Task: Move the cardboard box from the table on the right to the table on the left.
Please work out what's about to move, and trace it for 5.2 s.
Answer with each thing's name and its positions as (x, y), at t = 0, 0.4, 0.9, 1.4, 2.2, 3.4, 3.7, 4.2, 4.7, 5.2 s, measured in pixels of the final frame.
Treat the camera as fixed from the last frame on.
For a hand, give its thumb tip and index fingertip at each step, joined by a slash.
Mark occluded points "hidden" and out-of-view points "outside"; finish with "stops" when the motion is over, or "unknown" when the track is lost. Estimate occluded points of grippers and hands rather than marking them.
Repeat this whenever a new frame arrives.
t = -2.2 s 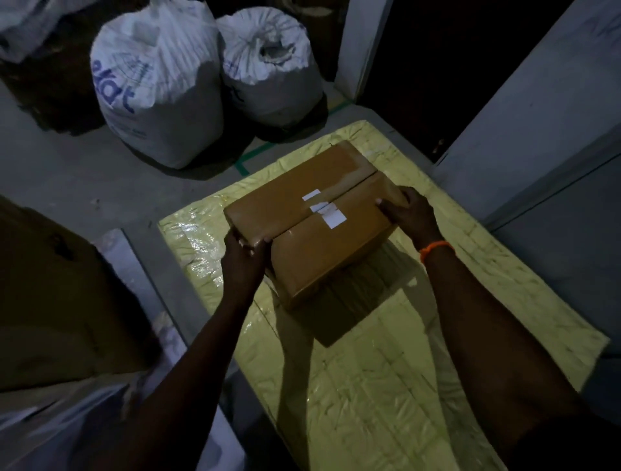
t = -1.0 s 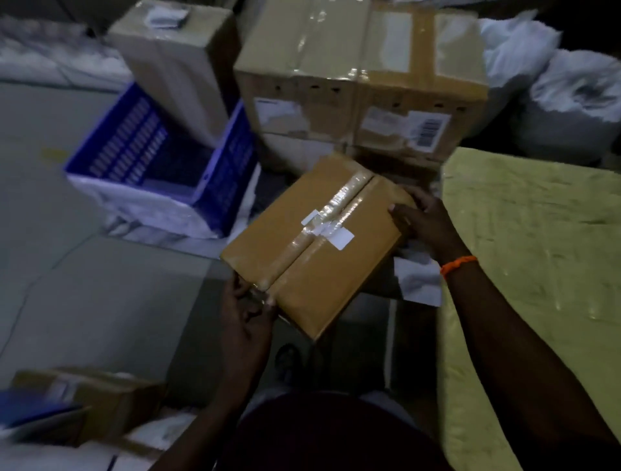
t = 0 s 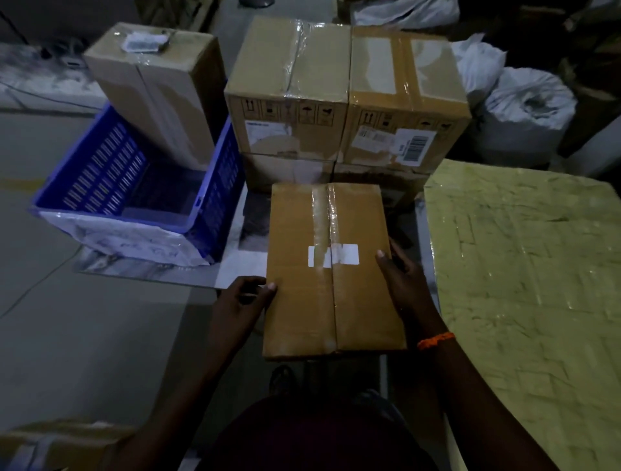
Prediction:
small brown taped cardboard box: (331, 270) (331, 267) (324, 250) (343, 224) (332, 228) (336, 280) (334, 281) (343, 275) (373, 221) (412, 216)
left hand: (272, 284)/(267, 281) (290, 235)/(280, 214) (263, 209)/(251, 194) (257, 221)/(270, 228) (279, 186)/(280, 174) (297, 299)/(286, 282) (290, 283)/(274, 270) (299, 231)/(284, 219) (261, 196)/(286, 211) (363, 224)/(332, 210)
right hand: (379, 253)/(384, 236) (371, 236)/(375, 221) (389, 223)/(393, 198) (395, 264)/(396, 259) (399, 181)/(377, 188) (406, 280)/(393, 288) (390, 273)/(386, 267) (374, 218)/(367, 213) (463, 203)/(437, 209) (502, 227)/(473, 233)

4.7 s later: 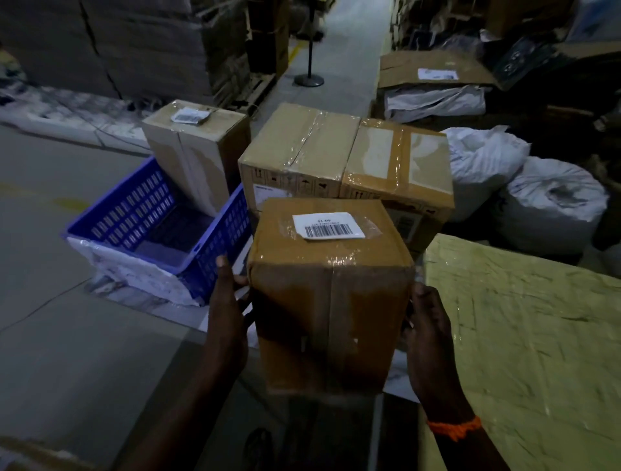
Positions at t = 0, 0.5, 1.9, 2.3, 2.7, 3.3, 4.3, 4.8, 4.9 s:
small brown taped cardboard box: (328, 294) (368, 294) (330, 315) (334, 316) (333, 318) (339, 299) (330, 285) (352, 290) (349, 292)
left hand: (225, 258)/(254, 271) (316, 295)/(297, 277) (242, 317)/(258, 313) (339, 345)/(336, 311) (340, 381)/(338, 323) (319, 352)/(307, 297) (279, 326)/(269, 269) (294, 301)/(289, 269) (306, 295)/(296, 258)
right hand: (417, 290)/(397, 291) (454, 321)/(434, 322) (392, 322)/(418, 303) (398, 332)/(411, 318) (416, 345)/(408, 341) (440, 338)/(428, 331) (402, 333)/(417, 295) (437, 318)/(426, 311) (444, 321)/(432, 315)

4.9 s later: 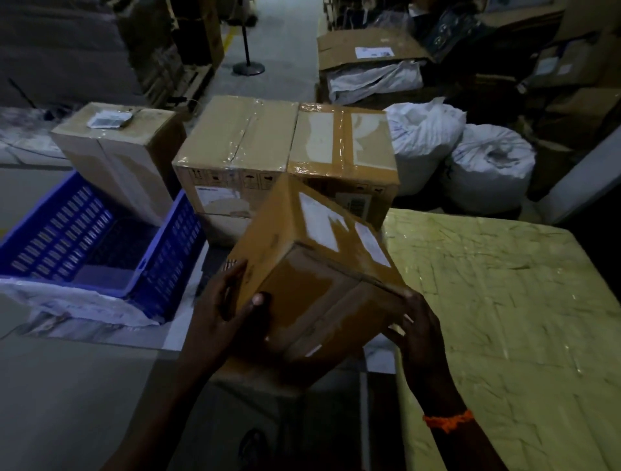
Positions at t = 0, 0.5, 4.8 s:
small brown taped cardboard box: (307, 285) (314, 307) (59, 197)
left hand: (259, 298)/(247, 259) (341, 333)/(326, 292) outside
right hand: (402, 296)/(391, 292) (404, 344)/(391, 341) (80, 239)/(127, 206)

